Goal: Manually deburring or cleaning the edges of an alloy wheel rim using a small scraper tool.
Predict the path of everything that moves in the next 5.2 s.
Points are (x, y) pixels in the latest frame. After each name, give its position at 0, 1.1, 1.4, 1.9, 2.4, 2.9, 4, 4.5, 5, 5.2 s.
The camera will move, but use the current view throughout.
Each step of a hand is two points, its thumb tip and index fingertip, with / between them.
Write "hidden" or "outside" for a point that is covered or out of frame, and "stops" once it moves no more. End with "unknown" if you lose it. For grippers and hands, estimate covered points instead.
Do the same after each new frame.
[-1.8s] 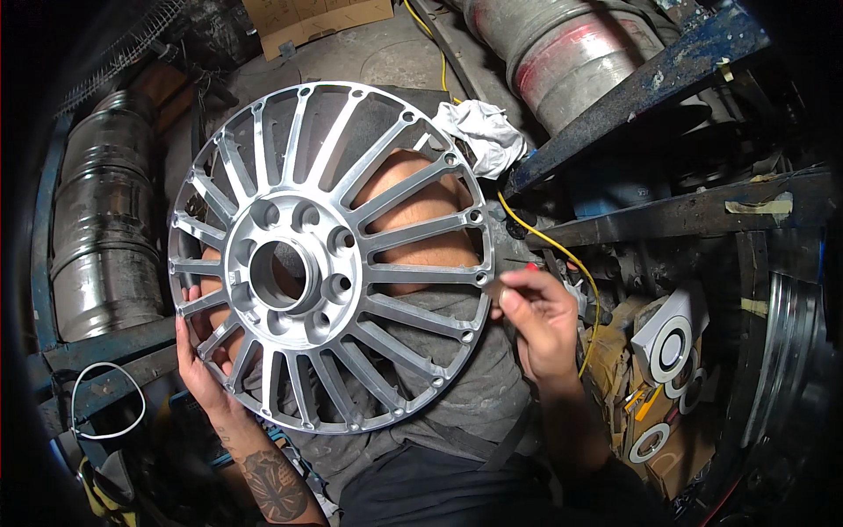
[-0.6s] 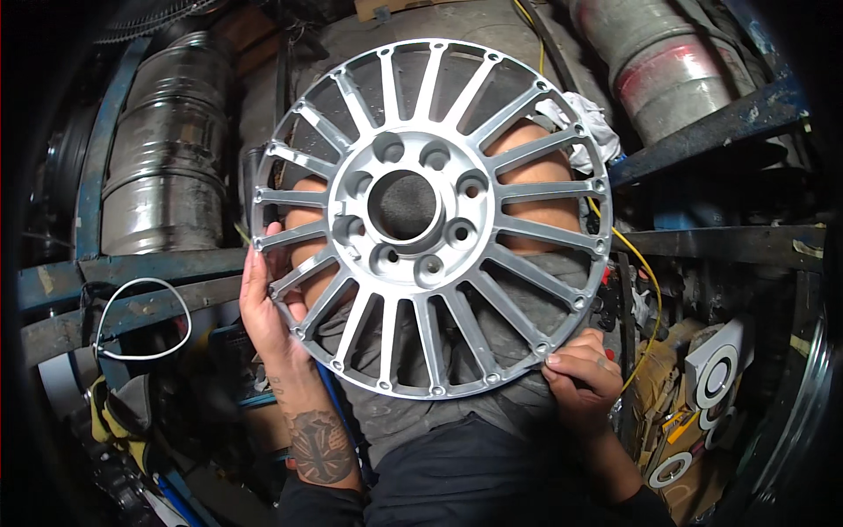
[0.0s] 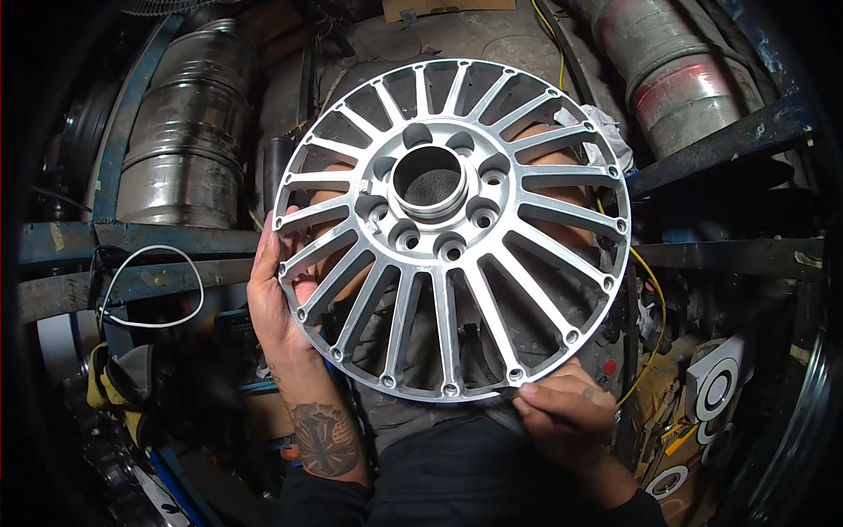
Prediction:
silver multi-spoke alloy wheel face: (437, 204) (442, 206) (441, 204) (437, 207) (424, 206) (415, 209) (362, 213) (334, 219) stops
small flat scraper blade: (510, 393) (514, 390) (462, 405) (515, 401) (454, 403) (464, 399) (566, 328) hidden hidden hidden
left hand: (268, 234)/(283, 209) (273, 244)/(281, 216) (276, 243)/(284, 218) (276, 245)/(285, 219) (275, 246)/(282, 221) (286, 242)/(285, 222) (268, 130)/(290, 128) (247, 149)/(257, 139) (245, 157)/(251, 139) (252, 145)/(264, 140)
right hand: (522, 401)/(527, 391) (518, 402)/(524, 389) (472, 414)/(472, 404) (514, 410)/(520, 399) (464, 412)/(458, 402) (473, 409)/(467, 400) (572, 331)/(571, 322) (587, 324)/(604, 315) (571, 305)/(582, 295) (543, 326)/(544, 322)

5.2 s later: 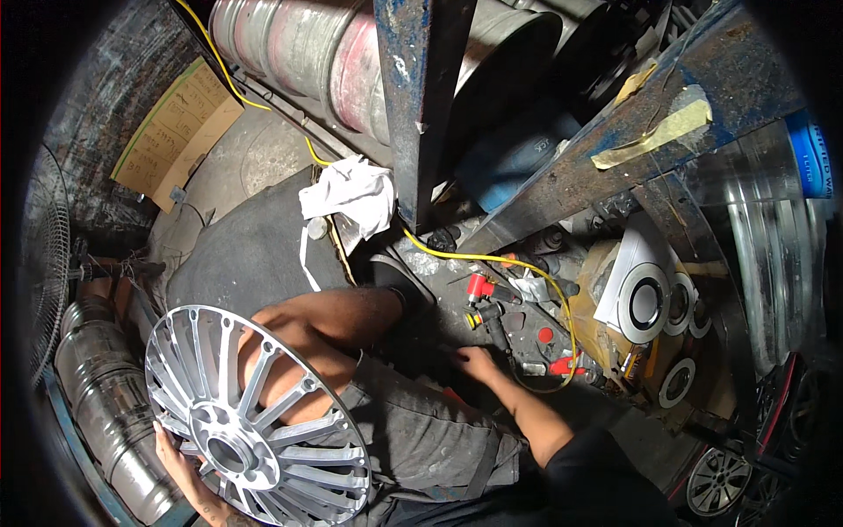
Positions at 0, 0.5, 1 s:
right hand: (457, 360)/(456, 354) (489, 334)/(502, 320) (523, 374)/(523, 366)

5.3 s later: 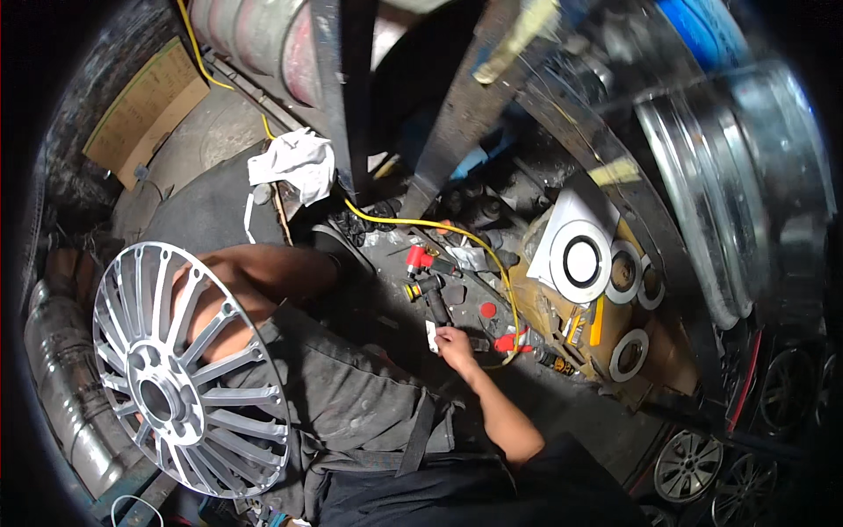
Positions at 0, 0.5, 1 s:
right hand: (429, 336)/(427, 329) (457, 370)/(461, 366) (436, 360)/(441, 360)

